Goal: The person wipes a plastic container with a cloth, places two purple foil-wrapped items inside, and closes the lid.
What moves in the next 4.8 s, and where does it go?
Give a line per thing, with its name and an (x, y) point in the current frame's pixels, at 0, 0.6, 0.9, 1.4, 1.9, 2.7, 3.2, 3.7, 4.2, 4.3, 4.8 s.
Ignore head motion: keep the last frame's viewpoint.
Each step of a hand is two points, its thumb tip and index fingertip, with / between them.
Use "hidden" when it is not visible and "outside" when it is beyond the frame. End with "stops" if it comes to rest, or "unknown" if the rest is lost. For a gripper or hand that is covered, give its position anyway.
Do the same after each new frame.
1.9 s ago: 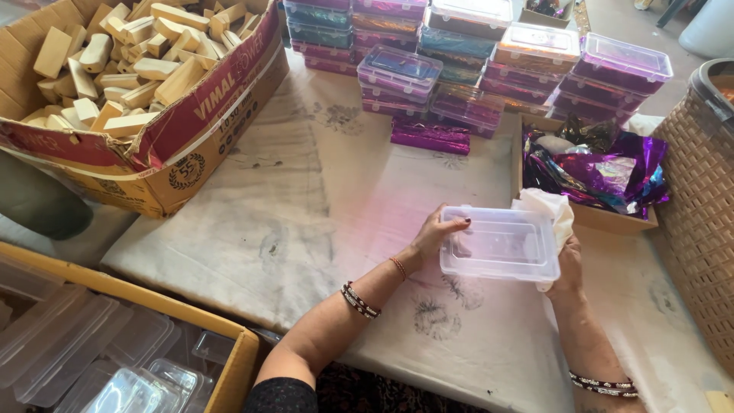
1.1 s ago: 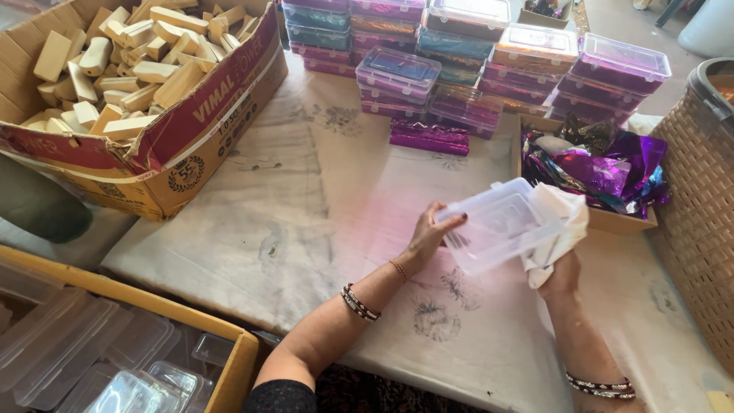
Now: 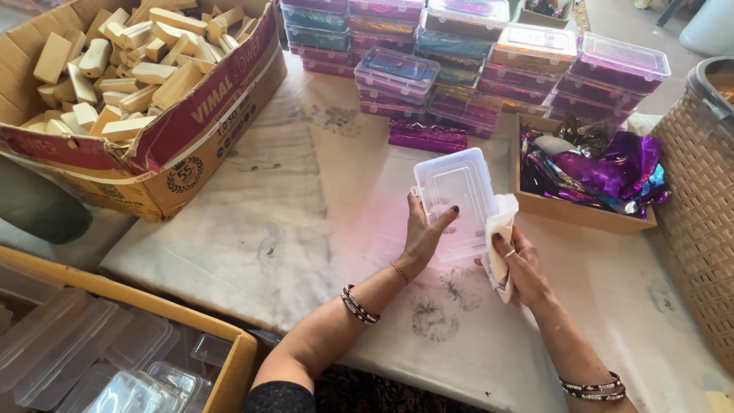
clear plastic container with hinged lid: (458, 206) (501, 225) (498, 235) (510, 241) (502, 239) (504, 247) (475, 211) (503, 245) (492, 222) (493, 223) (468, 240)
white cloth: (500, 241) (560, 220) (555, 220) (461, 232) (533, 209) (555, 226) (526, 234) (552, 231) (524, 237) (524, 238) (505, 242)
left hand: (455, 209)/(430, 186) (458, 211)/(455, 203) (472, 229)/(454, 192) (483, 252)/(463, 206) (485, 254)/(463, 205) (476, 227)/(466, 206) (449, 199)/(437, 183) (485, 243)/(479, 215) (477, 231)/(453, 191) (476, 230)/(453, 192) (452, 204)/(430, 180)
right hand: (501, 234)/(490, 224) (563, 218)/(556, 208) (560, 218)/(553, 210) (468, 252)/(473, 223) (527, 222)/(533, 200) (563, 225)/(545, 205) (542, 216)/(519, 205) (570, 216)/(550, 204) (527, 224)/(512, 213) (528, 222)/(511, 212) (506, 236)/(496, 220)

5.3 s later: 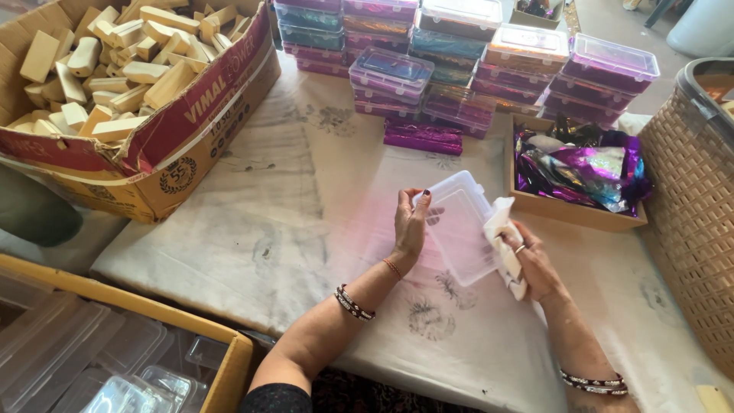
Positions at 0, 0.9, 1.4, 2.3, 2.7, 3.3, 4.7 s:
clear plastic container with hinged lid: (461, 227) (473, 223) (475, 222) (501, 242) (498, 245) (494, 246) (484, 226)
white cloth: (505, 241) (522, 240) (551, 224) (556, 218) (544, 214) (512, 205) (577, 240)
left hand: (426, 193)/(423, 191) (450, 210)/(443, 193) (451, 213)/(439, 191) (482, 245)/(470, 212) (481, 244)/(470, 212) (477, 245)/(465, 214) (463, 224)/(450, 196)
right hand: (503, 235)/(496, 222) (536, 221)/(513, 213) (558, 221)/(560, 210) (552, 216)/(556, 205) (547, 229)/(548, 209) (494, 235)/(509, 204) (511, 228)/(535, 205)

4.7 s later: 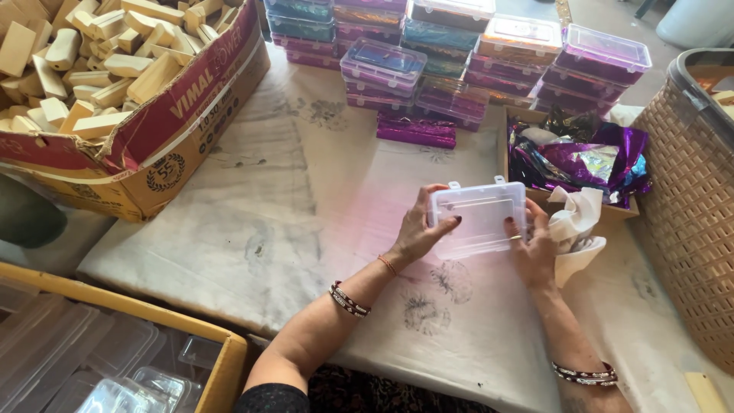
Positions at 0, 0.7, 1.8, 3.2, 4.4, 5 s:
clear plastic container with hinged lid: (478, 219) (477, 207) (485, 271) (471, 245) (471, 246) (457, 220)
left hand: (457, 218)/(444, 189) (456, 213)/(438, 186) (476, 255)/(465, 197) (465, 227)/(450, 191) (465, 227)/(450, 191) (449, 205)/(419, 175)
right hand: (505, 221)/(529, 197) (513, 216)/(506, 210) (496, 224)/(479, 229) (490, 227)/(477, 223) (490, 228)/(477, 223) (474, 251)/(480, 218)

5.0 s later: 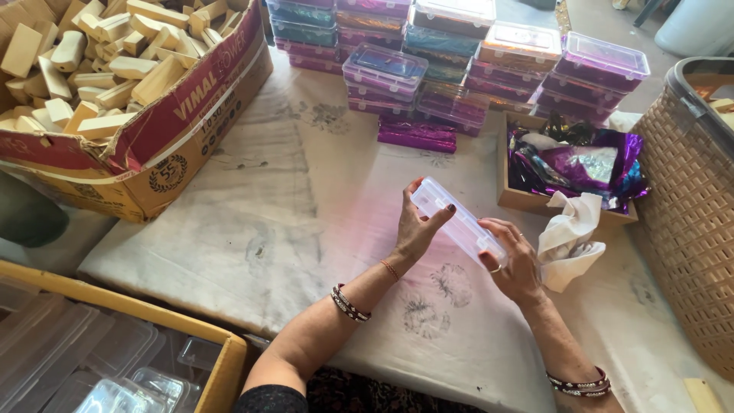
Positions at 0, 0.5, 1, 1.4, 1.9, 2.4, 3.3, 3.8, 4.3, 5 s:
clear plastic container with hinged lid: (460, 224) (471, 219) (495, 218) (502, 237) (472, 246) (479, 244) (477, 237) (473, 240) stops
left hand: (452, 208)/(422, 178) (460, 216)/(430, 177) (467, 233)/(446, 183) (459, 221)/(449, 184) (446, 208)/(444, 195) (448, 208)/(436, 186) (423, 183)/(422, 173) (396, 149)/(383, 131) (397, 142)/(367, 103) (396, 146)/(391, 127)
right hand: (478, 254)/(483, 221) (522, 230)/(508, 215) (552, 215)/(530, 211) (575, 216)/(549, 214) (519, 219)/(498, 219) (518, 217)/(522, 215) (522, 214)/(507, 217) (517, 215)/(504, 219) (509, 216)/(499, 220) (507, 215)/(498, 220)

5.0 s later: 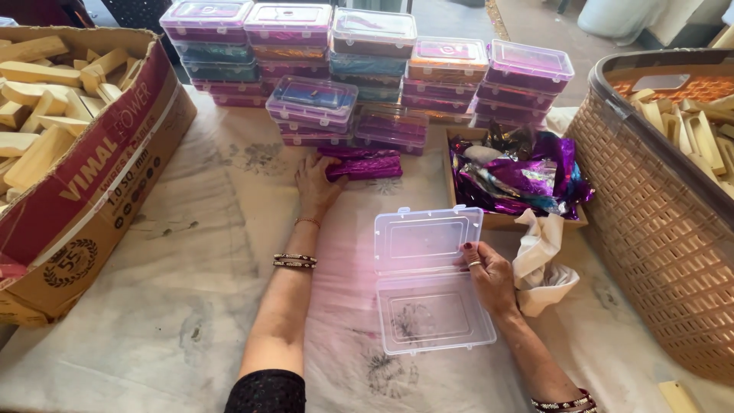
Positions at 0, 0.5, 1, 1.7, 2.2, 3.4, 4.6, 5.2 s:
clear plastic container with hinged lid: (431, 279) (429, 278) (428, 278) (433, 283) (433, 282) (433, 286) (433, 288) (428, 296)
purple foil-wrapped item: (364, 168) (366, 168) (362, 175) (297, 212) (419, 328) (440, 343) (441, 357) (441, 357)
left hand: (345, 180)/(337, 162) (347, 180)/(338, 155) (338, 185)/(333, 169) (271, 219)/(265, 210) (390, 309)/(391, 297) (414, 324)/(409, 327) (385, 283)/(384, 281) (361, 197)/(353, 176)
right hand: (466, 245)/(458, 249) (464, 245)/(457, 248) (466, 248)/(459, 253) (473, 257)/(465, 261) (471, 257)/(464, 261) (469, 258)/(463, 262) (468, 258)/(462, 263) (466, 263)/(459, 267)

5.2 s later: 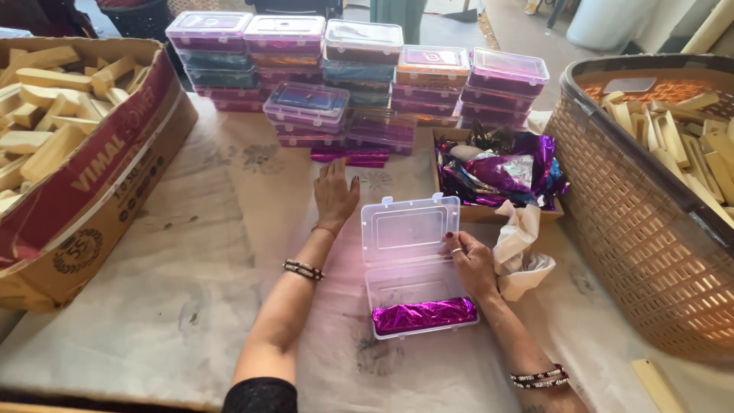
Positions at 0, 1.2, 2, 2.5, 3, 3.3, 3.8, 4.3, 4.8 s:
purple foil-wrapped item: (350, 156) (353, 151) (353, 159) (352, 164) (341, 190) (327, 201) (331, 220) (370, 241) (372, 237)
left hand: (355, 179)/(348, 160) (362, 170)/(346, 137) (356, 168)/(349, 152) (356, 175)/(349, 161) (347, 194)/(339, 180) (325, 213)/(312, 199) (335, 223)/(348, 218) (371, 246)/(387, 235) (382, 253)/(387, 232)
right hand: (450, 235)/(445, 240) (454, 235)/(447, 242) (453, 235)/(446, 241) (452, 235)/(445, 242) (452, 238)/(447, 242) (454, 238)/(448, 241) (456, 239)/(452, 242) (457, 239)/(473, 220) (411, 289)/(418, 250)

